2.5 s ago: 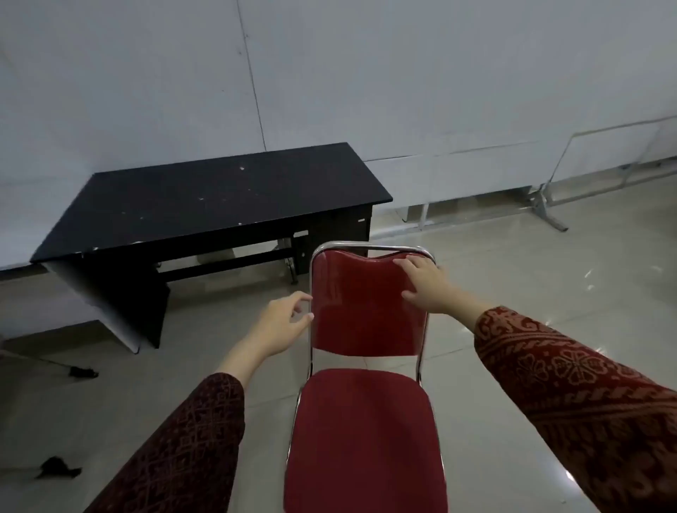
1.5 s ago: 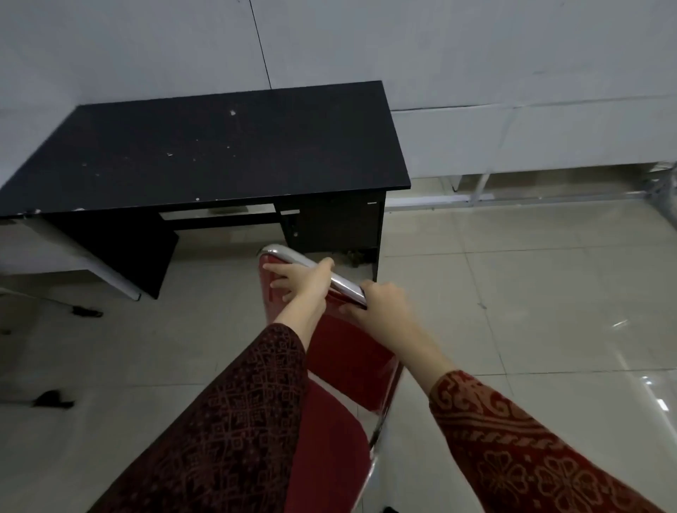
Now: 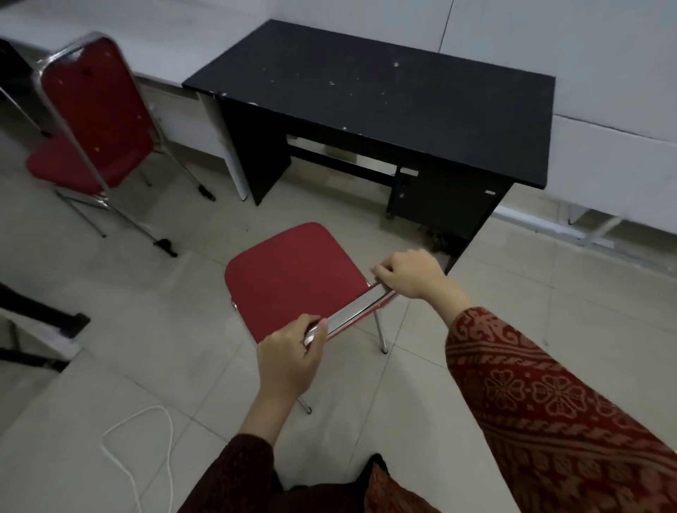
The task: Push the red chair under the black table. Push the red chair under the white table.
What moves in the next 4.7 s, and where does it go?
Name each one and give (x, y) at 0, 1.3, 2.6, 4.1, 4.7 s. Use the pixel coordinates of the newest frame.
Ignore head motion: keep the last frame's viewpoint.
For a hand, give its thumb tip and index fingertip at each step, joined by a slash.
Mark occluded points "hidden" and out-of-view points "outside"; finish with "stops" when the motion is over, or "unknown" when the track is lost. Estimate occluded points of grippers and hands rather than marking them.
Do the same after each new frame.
red chair with chrome frame: (307, 291) (298, 255) (306, 190) (257, 194) (257, 194)
left hand: (324, 316)/(322, 325) (167, 208)/(166, 224) (215, 68)/(211, 86) (54, 64)/(54, 53) (30, 48)/(24, 38)
right hand: (372, 262)/(390, 284) (219, 237)/(260, 246) (244, 89)/(270, 102) (116, 76)/(110, 71) (61, 51)/(73, 52)

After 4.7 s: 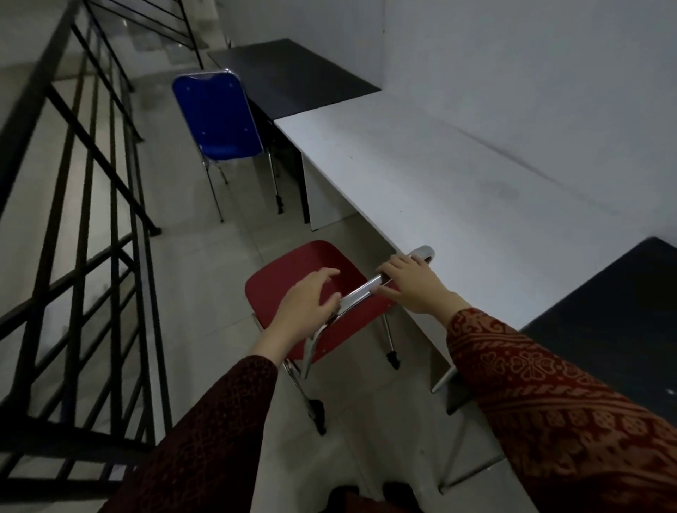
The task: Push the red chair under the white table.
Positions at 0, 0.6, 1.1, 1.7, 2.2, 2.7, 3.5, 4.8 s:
red chair with chrome frame and black feet: (328, 298) (322, 295) (317, 291) (296, 273) (289, 231) (290, 206) (267, 196) (276, 162)
left hand: (338, 292)/(338, 269) (359, 285)/(351, 293) (309, 285)/(303, 304) (223, 248)/(215, 262) (212, 188)/(208, 199) (232, 163)/(228, 175) (212, 156)/(208, 166) (254, 126)/(251, 135)
right hand: (371, 288)/(379, 274) (383, 281)/(381, 274) (343, 286)/(365, 283) (268, 271)/(285, 264) (246, 209)/(266, 212) (259, 177)/(282, 183) (214, 170)/(249, 190) (250, 144)/(265, 162)

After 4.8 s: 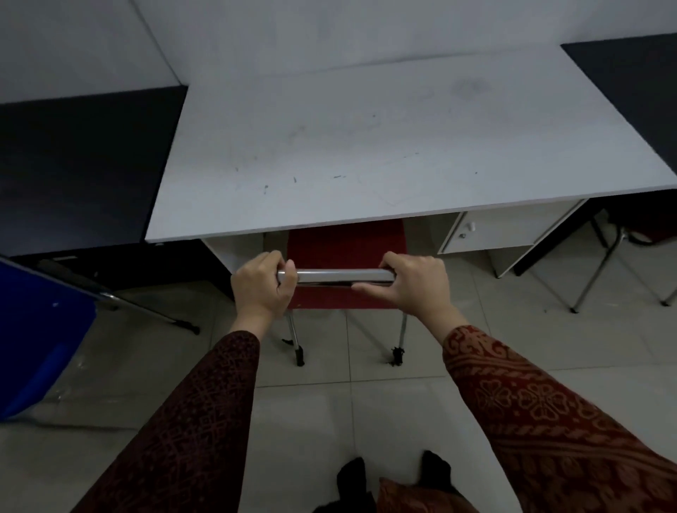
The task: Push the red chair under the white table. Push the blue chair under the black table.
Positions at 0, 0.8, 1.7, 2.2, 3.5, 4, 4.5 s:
red chair with chrome frame and black feet: (344, 267) (348, 262) (240, 331) stops
blue chair with chrome frame: (37, 338) (37, 338) (37, 338) outside outside outside outside
left hand: (287, 258)/(279, 277) (309, 196)/(303, 218) outside outside outside outside outside
right hand: (351, 283)/(391, 278) (369, 217)/(402, 207) (35, 329)/(43, 312) outside outside outside outside

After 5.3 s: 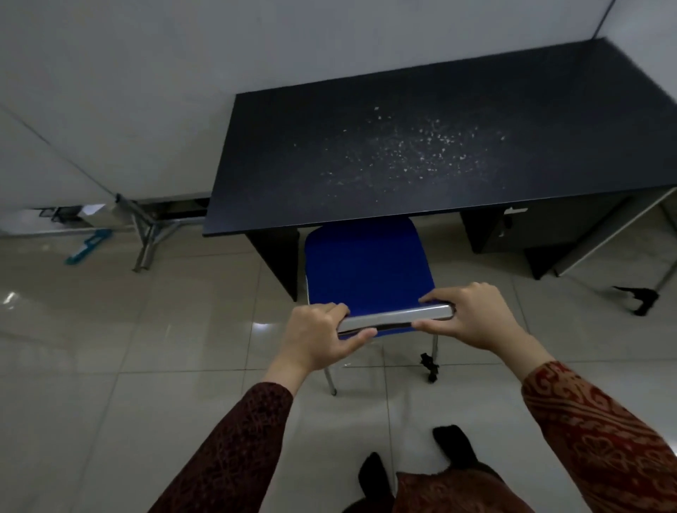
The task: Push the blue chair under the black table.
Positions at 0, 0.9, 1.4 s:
blue chair with chrome frame: (370, 286) (356, 233) (360, 223)
left hand: (372, 323)/(344, 319) (341, 213)/(314, 224) (348, 205)/(319, 216)
right hand: (417, 319)/(419, 298) (372, 215)/(406, 213) (381, 197)/(414, 199)

